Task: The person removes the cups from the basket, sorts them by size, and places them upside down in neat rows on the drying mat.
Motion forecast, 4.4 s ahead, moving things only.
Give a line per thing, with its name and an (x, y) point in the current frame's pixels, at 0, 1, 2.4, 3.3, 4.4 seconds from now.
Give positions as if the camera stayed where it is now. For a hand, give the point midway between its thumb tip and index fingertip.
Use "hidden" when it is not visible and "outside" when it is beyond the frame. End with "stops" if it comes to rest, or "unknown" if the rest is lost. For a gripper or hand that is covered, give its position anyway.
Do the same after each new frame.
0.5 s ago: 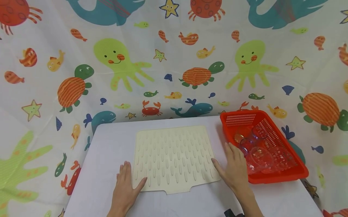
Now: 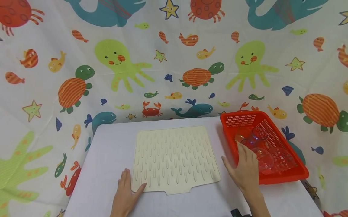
clear plastic cup: (260, 159) (260, 159) (256, 160) (255, 158) (255, 154)
left hand: (133, 178) (135, 185) unknown
right hand: (228, 152) (254, 153) (259, 158) (255, 158) (257, 152)

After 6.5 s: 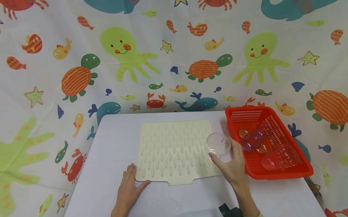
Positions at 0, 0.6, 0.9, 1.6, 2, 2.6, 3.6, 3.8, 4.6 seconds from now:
clear plastic cup: (218, 145) (205, 148) (199, 150) (187, 158) (183, 161) (179, 165) (178, 160) (178, 160) (171, 163)
left hand: (139, 175) (143, 168) (155, 164) (173, 161) (175, 165) (175, 166) (175, 161) (174, 160) (153, 163)
right hand: (216, 147) (204, 149) (198, 151) (185, 159) (180, 163) (177, 166) (175, 167) (171, 168) (181, 164)

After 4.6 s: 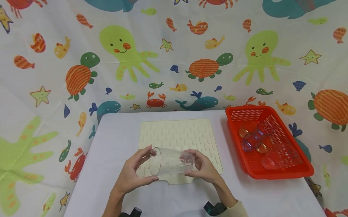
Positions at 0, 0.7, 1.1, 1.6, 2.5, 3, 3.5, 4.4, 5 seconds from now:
clear plastic cup: (171, 162) (169, 164) (168, 159) (163, 152) (157, 129) (154, 125) stops
left hand: (152, 163) (154, 170) (155, 169) (149, 169) (139, 174) stops
right hand: (181, 163) (182, 158) (175, 149) (164, 144) (155, 124) (151, 121) stops

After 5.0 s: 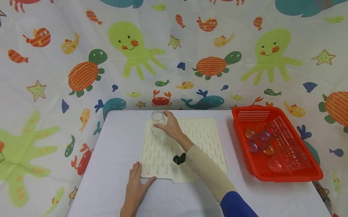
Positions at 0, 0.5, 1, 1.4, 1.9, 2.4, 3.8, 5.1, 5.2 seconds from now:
right hand: (155, 117) (159, 115) (166, 112) (176, 110) (194, 113) (218, 117) (291, 140) (296, 157) (297, 158)

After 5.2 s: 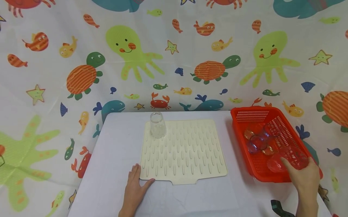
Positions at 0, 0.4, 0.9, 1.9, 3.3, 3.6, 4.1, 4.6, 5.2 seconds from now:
pink translucent cup: (287, 159) (288, 159) (289, 159) (291, 151) (252, 147) (243, 150) (225, 154) (212, 157) (201, 156)
right hand: (297, 158) (297, 161) (298, 159) (301, 149) (254, 146) (243, 149) (224, 154) (210, 157) (199, 156)

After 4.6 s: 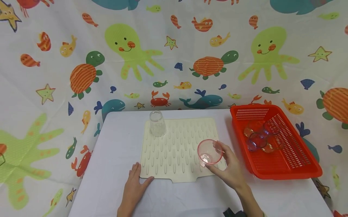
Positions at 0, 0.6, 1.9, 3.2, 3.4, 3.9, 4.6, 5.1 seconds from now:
pink translucent cup: (209, 153) (198, 152) (185, 152) (182, 151) (181, 151) (178, 151) (178, 158) (179, 157)
left hand: (142, 172) (157, 161) (179, 152) (177, 151) (176, 152) (172, 152) (160, 162) (162, 164)
right hand: (208, 153) (197, 153) (184, 153) (179, 158) (179, 158) (178, 159) (191, 156) (191, 151)

